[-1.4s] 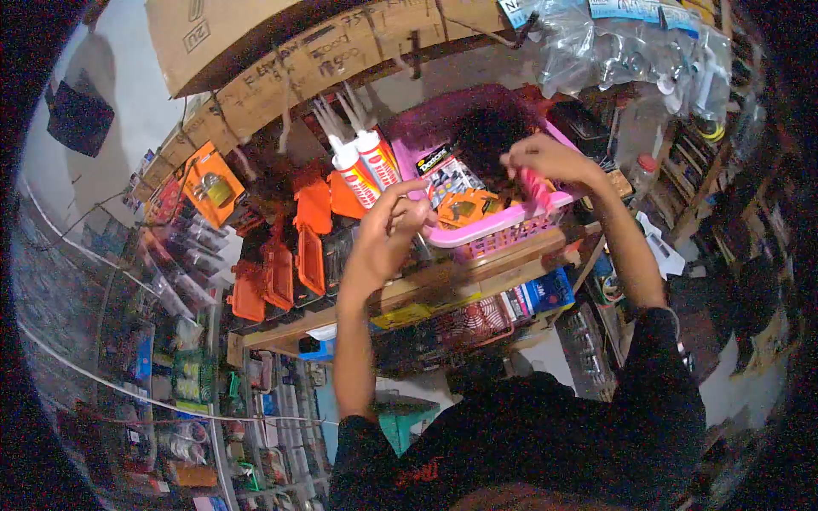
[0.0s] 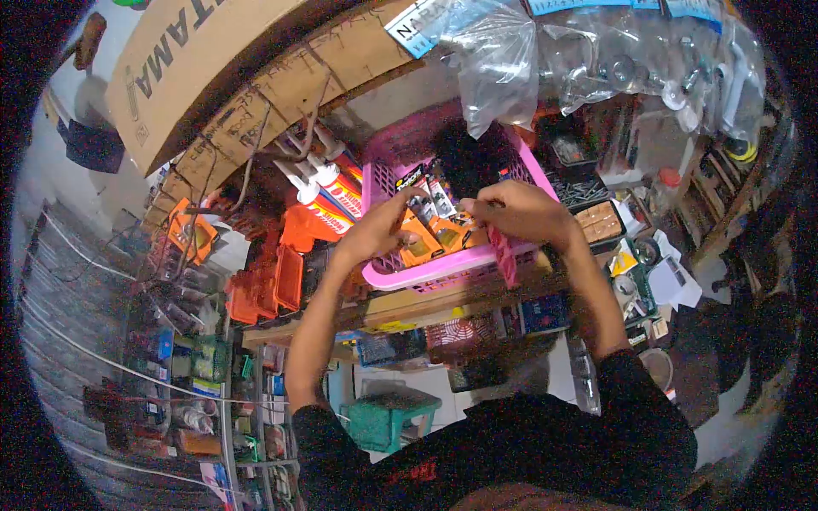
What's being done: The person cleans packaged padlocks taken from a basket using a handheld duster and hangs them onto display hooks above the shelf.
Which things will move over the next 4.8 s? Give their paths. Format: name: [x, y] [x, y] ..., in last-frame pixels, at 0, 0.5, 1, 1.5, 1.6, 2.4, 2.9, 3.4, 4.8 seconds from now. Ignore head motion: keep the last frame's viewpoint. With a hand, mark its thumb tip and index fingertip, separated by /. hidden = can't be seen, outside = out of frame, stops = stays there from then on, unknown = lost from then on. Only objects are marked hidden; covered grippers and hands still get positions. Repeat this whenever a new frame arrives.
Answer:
orange carded brass padlock: [432, 233] [399, 206] [380, 221] [395, 235] [399, 235] [377, 258] [385, 252] [382, 257] hidden
black duster with pink handle: [474, 172] [457, 166] [457, 166] [461, 206] [456, 216] [444, 261] [452, 253] [456, 255] [454, 267]
left hand: [415, 235]/[420, 195] [395, 201]/[378, 178] [335, 190]/[381, 175] [335, 198]/[405, 197] [340, 198]/[406, 198] [339, 214]/[392, 206] [348, 203]/[403, 198] [341, 203]/[406, 205] [332, 215]/[408, 215]
right hand: [469, 208]/[492, 221] [438, 215]/[440, 191] [424, 196]/[446, 181] [484, 279]/[490, 230] [484, 330]/[505, 278] [491, 342]/[486, 322] [494, 336]/[491, 325] [492, 346]/[491, 331] [508, 358]/[510, 338]

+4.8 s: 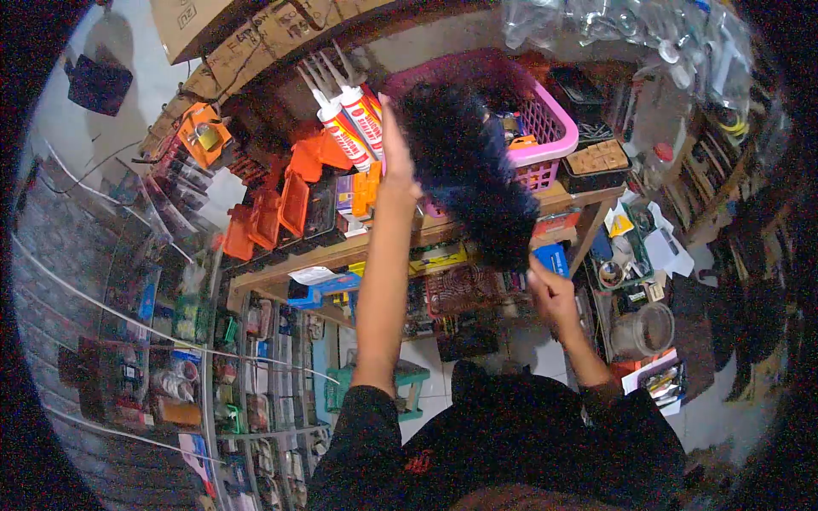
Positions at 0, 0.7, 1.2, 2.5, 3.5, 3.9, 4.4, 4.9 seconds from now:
orange carded brass padlock: hidden [418, 140] [415, 142] [438, 131] [432, 125] [431, 122] [425, 114] [423, 113]
black duster with pink handle: [476, 183] [484, 176] [483, 185] [460, 236] [477, 222] [474, 217] [474, 203] [477, 196]
left hand: [373, 100]/[453, 98] [373, 94]/[447, 91] [379, 90]/[434, 84] [382, 93]/[467, 106] [381, 94]/[466, 104] [388, 91]/[465, 103] [391, 87]/[456, 93] [389, 92]/[448, 95]
right hand: [530, 278]/[531, 258] [531, 275]/[530, 254] [523, 279]/[526, 261] [510, 313]/[510, 300] [521, 303]/[519, 292] [525, 300]/[524, 288] [523, 290]/[523, 275] [524, 284]/[526, 270]

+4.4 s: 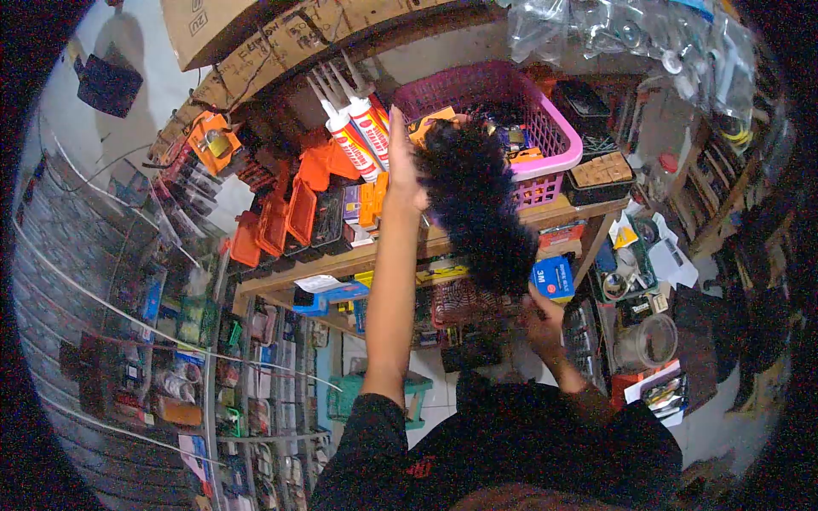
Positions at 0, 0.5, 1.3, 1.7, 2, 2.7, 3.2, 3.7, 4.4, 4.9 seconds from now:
orange carded brass padlock: [431, 128] [430, 126] [433, 127] [441, 119] [435, 129] [421, 151] [425, 157] [426, 157] [427, 151] hidden
black duster with pink handle: [479, 215] [482, 208] [468, 219] [472, 206] [476, 204] [485, 186] [488, 187] [487, 193] [486, 192] [471, 197]
left hand: [398, 101]/[462, 107] [396, 105]/[453, 109] [403, 104]/[471, 116] [397, 100]/[466, 112] [392, 105]/[459, 107] [398, 104]/[441, 101] [407, 94]/[449, 99] [410, 102]/[456, 106] [407, 102]/[455, 102] [377, 116]/[422, 106]
right hand: [526, 301]/[526, 287] [527, 296]/[530, 281] [519, 307]/[516, 297] [518, 294]/[520, 281] [518, 293]/[517, 281] [527, 273]/[524, 266] [532, 273]/[530, 265] [531, 275]/[524, 271] [525, 278]/[524, 288] [522, 277]/[524, 289]

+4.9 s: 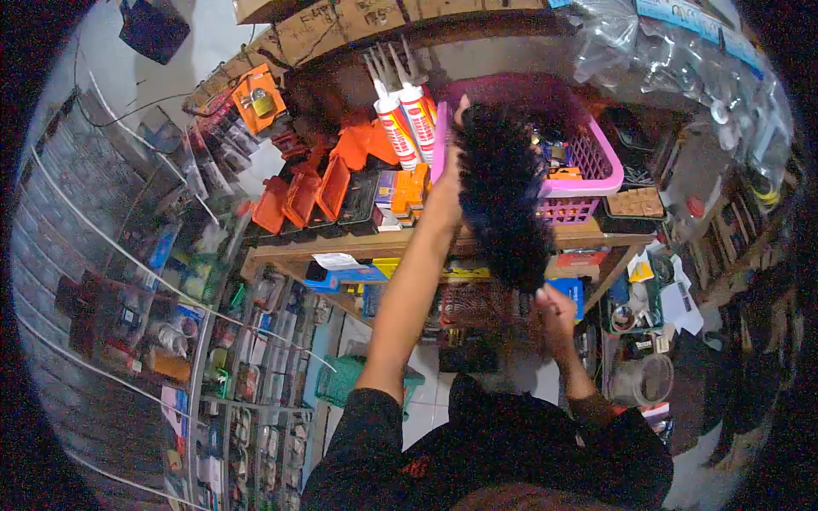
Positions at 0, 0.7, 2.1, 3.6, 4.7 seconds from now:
orange carded brass padlock: hidden hidden [478, 154] [483, 144] [480, 135]
black duster with pink handle: [506, 204] [511, 196] [524, 205] [516, 233] [546, 210]
left hand: [436, 106]/[479, 106] [454, 126]/[479, 112] [478, 100]/[488, 107] [457, 102]/[506, 116] [471, 115]/[472, 105]
right hand: [541, 292]/[541, 304] [545, 283]/[543, 297] [543, 303]/[541, 312] [528, 320]/[520, 333] [561, 313]/[553, 325]

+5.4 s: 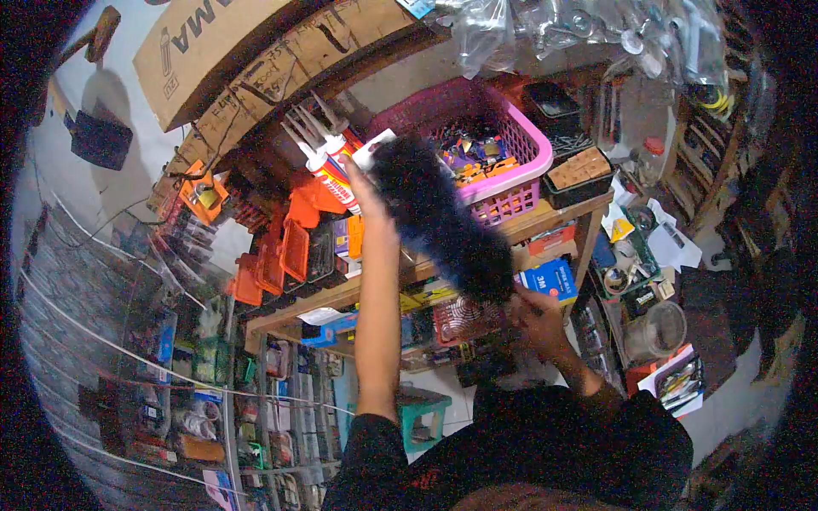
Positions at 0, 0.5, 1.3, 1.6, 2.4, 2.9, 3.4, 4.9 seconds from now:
orange carded brass padlock: [374, 153] [384, 155] [398, 157] [396, 161] [391, 173] [382, 170] [373, 168] [379, 177]
black duster with pink handle: [444, 227] [429, 228] [445, 234] [435, 191] [464, 200] [432, 212] [446, 212] [463, 181]
left hand: [342, 154]/[393, 139] [371, 140]/[417, 132] [360, 138]/[390, 128] [367, 142]/[405, 134] [375, 141]/[405, 134] [364, 139]/[410, 132] [366, 144]/[414, 134] [358, 142]/[394, 130]
right hand: [512, 304]/[511, 292] [506, 302]/[503, 296] [475, 314]/[477, 318] [474, 277]/[473, 291] [480, 295]/[482, 307] [477, 296]/[473, 298] [467, 296]/[472, 311] [480, 270]/[485, 289]

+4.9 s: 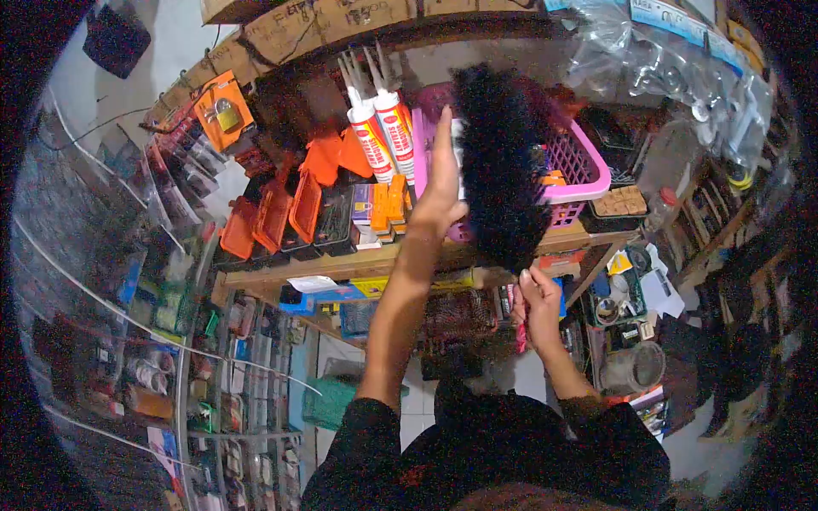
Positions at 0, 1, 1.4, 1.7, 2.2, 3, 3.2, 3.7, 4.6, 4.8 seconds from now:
orange carded brass padlock: [458, 151] [459, 152] [460, 153] [464, 149] [462, 150] [342, 188] [286, 182] [181, 142] [215, 117] [215, 117]
black duster with pink handle: [502, 179] [480, 189] [517, 161] [548, 138] [545, 154] stops
left hand: [456, 105]/[482, 107] [452, 118]/[495, 120] [426, 111]/[472, 121] [415, 115]/[482, 128] [420, 111]/[477, 130] [302, 190]/[294, 168] [247, 210]/[245, 174] [158, 208]/[160, 179] [276, 289]/[268, 224] [288, 331]/[331, 312]
right hand: [521, 275]/[520, 295] [514, 282]/[514, 299] [553, 256]/[548, 255] [588, 220]/[583, 170] [596, 213]/[598, 173] [361, 235]/[367, 214] [295, 214]/[296, 206] [167, 174]/[171, 179] [247, 169]/[260, 152] [350, 268]/[347, 251]

